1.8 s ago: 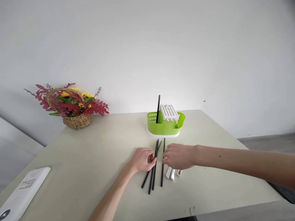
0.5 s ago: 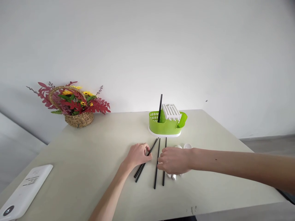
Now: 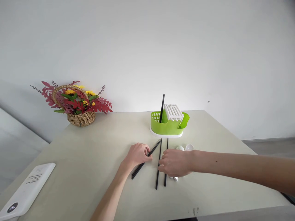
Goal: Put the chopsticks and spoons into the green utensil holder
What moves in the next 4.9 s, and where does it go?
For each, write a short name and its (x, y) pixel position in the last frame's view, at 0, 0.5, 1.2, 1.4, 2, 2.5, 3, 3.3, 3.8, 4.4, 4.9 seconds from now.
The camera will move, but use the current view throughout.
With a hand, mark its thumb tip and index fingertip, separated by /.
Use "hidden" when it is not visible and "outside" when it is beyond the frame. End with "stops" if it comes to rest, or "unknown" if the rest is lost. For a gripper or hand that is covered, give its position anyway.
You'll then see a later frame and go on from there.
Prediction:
pair of black chopsticks: (147, 159) (145, 161) (140, 143) (146, 137) (147, 137) (152, 141) (152, 141) (147, 139) (146, 138) (147, 136) (155, 102)
left hand: (149, 157)/(149, 155) (147, 155)/(148, 156) (145, 142)/(146, 143) (145, 138)/(147, 137) (150, 138)/(150, 137) (154, 143)/(156, 142) (153, 142)/(156, 141) (149, 141)/(151, 140) (148, 140)/(151, 140) (150, 140)/(152, 140) (135, 132)/(140, 134)
right hand: (168, 171)/(169, 171) (167, 167)/(169, 167) (169, 164)/(171, 165) (168, 161)/(169, 162) (150, 137)/(152, 133) (151, 134)/(154, 141) (150, 133)/(152, 140) (143, 132)/(149, 140) (139, 130)/(145, 138) (144, 124)/(150, 127) (161, 79)/(167, 87)

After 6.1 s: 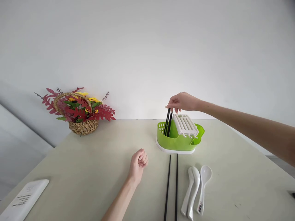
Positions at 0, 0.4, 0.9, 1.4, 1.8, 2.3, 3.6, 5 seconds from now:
pair of black chopsticks: (172, 187) (172, 187) (172, 187) (172, 187) (170, 186) (162, 185) (162, 162) (165, 122)
left hand: (144, 150)/(138, 160) (144, 149)/(139, 159) (145, 150)/(138, 160) (144, 152)/(138, 160) (145, 152)/(138, 161) (167, 167)/(167, 171) (166, 168)/(165, 179) (163, 162)/(164, 169)
right hand: (166, 108)/(171, 111) (168, 104)/(169, 105) (169, 145)/(175, 146) (182, 167)/(171, 169) (178, 161)/(176, 166) (176, 156)/(177, 162) (159, 160)/(166, 161) (163, 111)/(168, 114)

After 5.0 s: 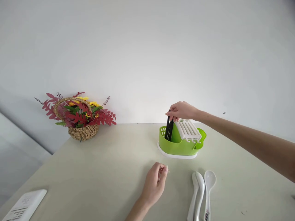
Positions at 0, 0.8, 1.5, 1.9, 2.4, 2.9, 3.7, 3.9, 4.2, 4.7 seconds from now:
white spoon with printed handle: (208, 193) (208, 193) (208, 193) (208, 193) (208, 193) (218, 173) (171, 128) (166, 125) (161, 127) (160, 129)
left hand: (167, 168)/(168, 175) (169, 169)/(170, 177) (172, 169)/(171, 179) (173, 170)/(171, 179) (173, 170)/(171, 179) (172, 171)/(171, 180) (172, 171)/(172, 181) (172, 172)/(171, 182) (171, 173)/(171, 184) (171, 175)/(171, 185)
right hand: (166, 115)/(171, 118) (182, 127)/(182, 130) (227, 188)/(225, 196) (221, 179)/(219, 182) (213, 172)/(213, 181) (234, 156)/(231, 168) (175, 120)/(178, 126) (170, 123)/(172, 128) (166, 128)/(166, 130) (161, 128)/(164, 130)

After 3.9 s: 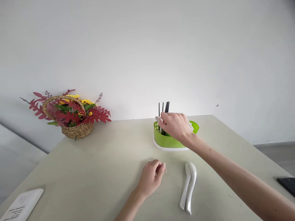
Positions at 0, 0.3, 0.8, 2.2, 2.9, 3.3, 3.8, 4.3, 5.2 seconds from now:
white spoon with printed handle: (159, 121) (155, 123) (153, 124) (159, 124) stops
white ceramic spoon: (192, 187) (192, 187) (192, 187) (192, 187) (192, 186) (192, 186) (192, 185) (193, 186) (205, 191)
left hand: (165, 165)/(165, 174) (165, 166)/(165, 176) (164, 168)/(165, 177) (166, 169)/(166, 178) (166, 169)/(166, 177) (166, 169)/(166, 177) (166, 170)/(166, 177) (166, 170)/(166, 177) (169, 171)/(168, 179)
right hand: (162, 119)/(164, 123) (159, 124)/(159, 125) (155, 124)/(158, 125) (190, 168)/(193, 162) (192, 167)/(194, 166) (192, 167)/(195, 166) (193, 168)/(194, 166) (194, 168)/(196, 166) (202, 166)/(198, 162)

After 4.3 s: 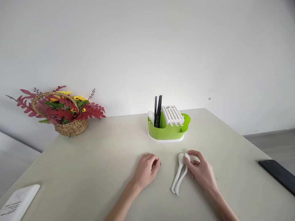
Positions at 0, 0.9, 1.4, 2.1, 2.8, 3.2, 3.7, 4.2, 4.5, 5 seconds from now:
white ceramic spoon: (184, 173) (193, 175) (165, 166) (161, 145) (152, 118) (149, 120) stops
left hand: (159, 160)/(159, 167) (161, 161)/(161, 169) (160, 166)/(166, 187) (152, 153)/(161, 159) (152, 151)/(161, 162) (155, 153)/(162, 164) (160, 158)/(162, 166) (160, 159)/(162, 167) (161, 160)/(163, 167) (163, 162)/(164, 169)
right hand: (185, 157)/(187, 155) (191, 154)/(188, 151) (171, 149)/(173, 141) (168, 136)/(164, 134) (155, 116)/(156, 116) (154, 121)/(152, 122) (150, 121)/(151, 120) (148, 121)/(151, 118) (165, 123)/(162, 122) (190, 156)/(188, 153)

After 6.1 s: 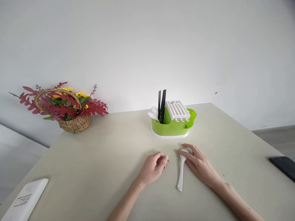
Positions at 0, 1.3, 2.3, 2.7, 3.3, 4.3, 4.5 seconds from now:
white ceramic spoon: (182, 168) (180, 122) (166, 116) (161, 121) (160, 123) (196, 115) (196, 115)
green utensil holder: (172, 123) (172, 123) (172, 123) (172, 123) (172, 123) (195, 118) (199, 117)
right hand: (187, 158)/(177, 153) (194, 128)/(188, 128) (173, 113)/(170, 115) (166, 118)/(165, 120) (161, 122)/(162, 120) (193, 117)/(195, 98) (198, 115)/(200, 97)

